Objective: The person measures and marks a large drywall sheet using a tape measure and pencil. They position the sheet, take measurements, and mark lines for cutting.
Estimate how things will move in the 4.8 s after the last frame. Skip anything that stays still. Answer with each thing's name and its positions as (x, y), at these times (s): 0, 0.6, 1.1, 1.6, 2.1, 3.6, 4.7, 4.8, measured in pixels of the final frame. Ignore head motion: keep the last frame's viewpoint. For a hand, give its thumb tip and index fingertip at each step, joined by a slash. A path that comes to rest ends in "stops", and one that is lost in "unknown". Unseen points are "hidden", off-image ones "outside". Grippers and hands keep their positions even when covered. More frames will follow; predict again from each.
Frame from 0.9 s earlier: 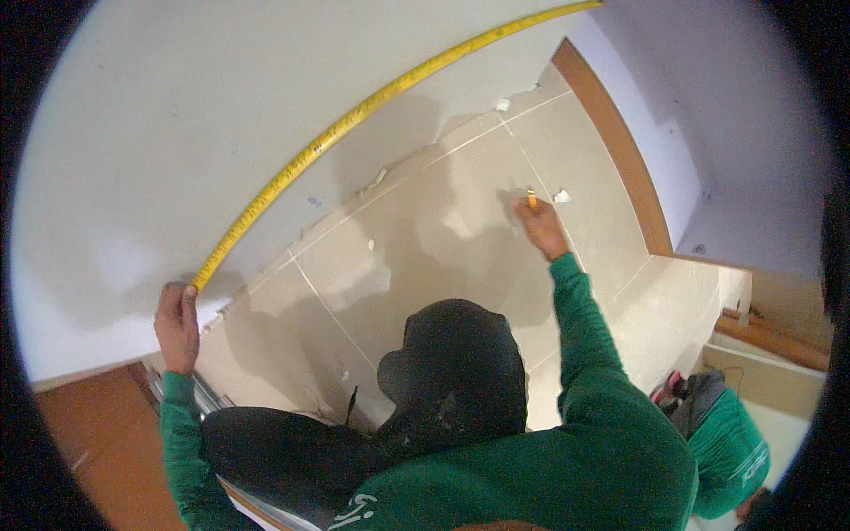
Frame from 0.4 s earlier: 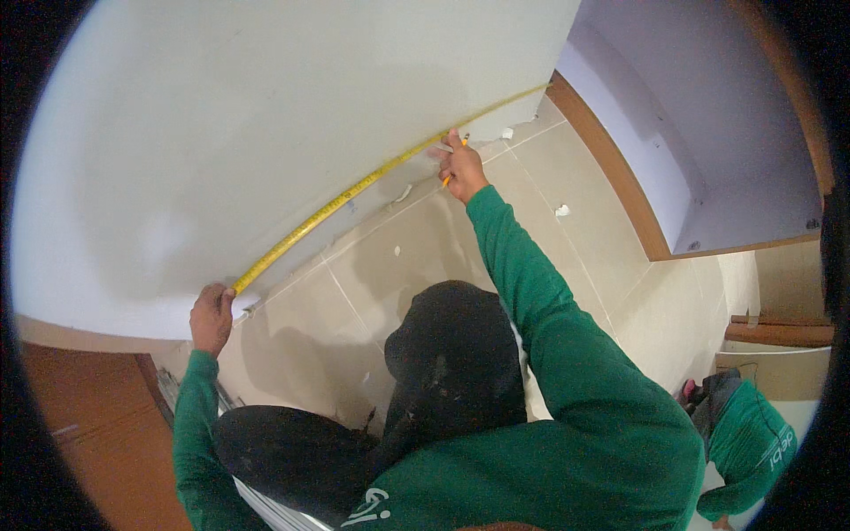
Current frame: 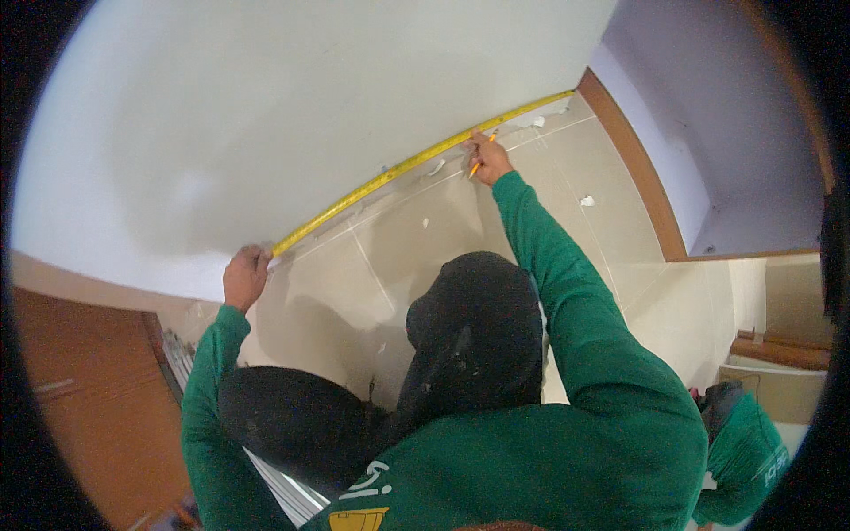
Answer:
yellow tape measure: (396, 171) (365, 179) (340, 199) (311, 214) (310, 214) (410, 185) (398, 182) (393, 182)
yellow-orange pencil: (482, 155) (417, 186) (367, 180) (336, 203) (332, 203) (447, 250) (349, 213) (344, 214)
left hand: (266, 252)/(261, 256) (266, 241)/(260, 243) (271, 241)/(261, 248) (271, 239)/(256, 245) (268, 237)/(255, 240) (311, 240)/(301, 250) (316, 225)/(304, 230) (316, 225)/(303, 230)
right hand: (474, 128)/(471, 138) (402, 173)/(400, 191) (350, 188)/(348, 191) (323, 212)/(319, 207) (324, 210)/(321, 206) (432, 248)/(427, 244) (338, 218)/(345, 218) (336, 219)/(343, 219)

